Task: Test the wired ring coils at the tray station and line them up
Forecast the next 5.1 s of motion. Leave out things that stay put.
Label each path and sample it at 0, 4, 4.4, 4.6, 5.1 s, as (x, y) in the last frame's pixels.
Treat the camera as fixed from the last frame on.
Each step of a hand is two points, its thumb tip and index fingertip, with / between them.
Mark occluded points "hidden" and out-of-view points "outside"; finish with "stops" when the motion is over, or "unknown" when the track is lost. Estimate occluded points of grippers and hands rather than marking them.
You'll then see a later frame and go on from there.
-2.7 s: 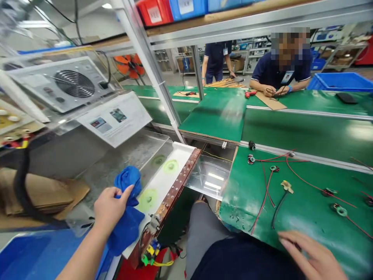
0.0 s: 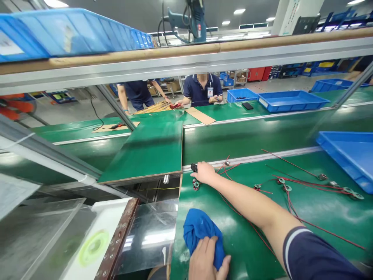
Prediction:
blue cloth: (201, 232) (184, 221) stops
small black tool: (194, 167) hidden hidden hidden (120, 166)
ring coil with red wire: hidden hidden (127, 186) (119, 189) (126, 165)
right hand: (191, 175)/(198, 169) (157, 188)/(154, 169) (155, 190)/(154, 170) (154, 190)/(152, 169) (156, 181)/(157, 171)

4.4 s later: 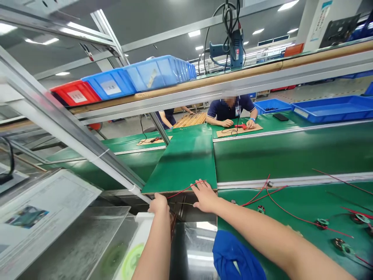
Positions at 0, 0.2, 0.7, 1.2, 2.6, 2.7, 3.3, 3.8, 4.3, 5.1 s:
blue cloth: (234, 258) (234, 258) (234, 258) (234, 258) outside (267, 279) (251, 262) (253, 217) (276, 223) (267, 243)
black stick with yellowish tape: hidden hidden hidden (295, 217) (295, 217) (295, 217) (293, 209) (287, 214) (295, 213) (317, 220)
ring coil with red wire: (165, 199) (159, 202) (166, 179) (168, 174) stops
ring coil with red wire: (233, 202) (233, 202) (233, 202) (233, 202) (300, 193) (308, 194) (317, 202) stops
ring coil with red wire: (261, 209) (261, 209) (261, 209) (261, 209) (261, 209) (261, 209) (261, 209) (261, 209) (306, 220) (305, 219)
left hand: (157, 193)/(157, 198) (153, 198)/(154, 201) (164, 179)/(162, 175) (165, 180)/(158, 171) outside/(260, 277) unknown
right hand: (194, 208)/(191, 185) (192, 208)/(190, 184) (195, 199)/(195, 187) (226, 235)/(220, 221) (303, 204)/(294, 199) (309, 205)/(302, 199) (299, 217)/(290, 213) (294, 223)/(293, 221) (318, 230)/(305, 222) (326, 228)/(324, 229)

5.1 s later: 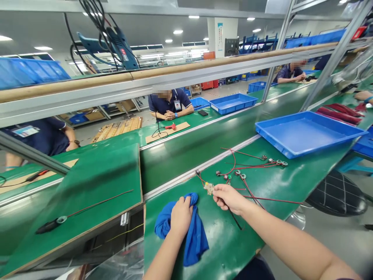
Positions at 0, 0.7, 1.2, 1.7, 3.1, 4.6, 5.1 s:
blue cloth: (184, 227) (165, 236) (166, 237) outside outside hidden (202, 227)
black stick with yellowish tape: (210, 189) (143, 167) hidden hidden hidden hidden hidden
left hand: (189, 204)/(190, 200) (189, 222)/(187, 212) (199, 224)/(193, 214) (178, 274)/(177, 263) outside unknown
right hand: (210, 194)/(213, 194) (145, 176)/(148, 175) unknown

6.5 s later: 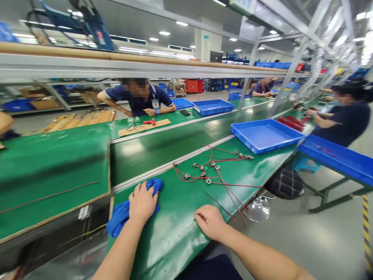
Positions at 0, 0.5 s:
left hand: (155, 190)/(153, 189) (157, 200)/(154, 197)

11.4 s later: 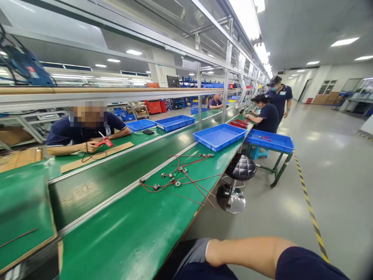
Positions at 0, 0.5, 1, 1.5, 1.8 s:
light blue wrist strap: hidden hidden (143, 278) (139, 236) (137, 217)

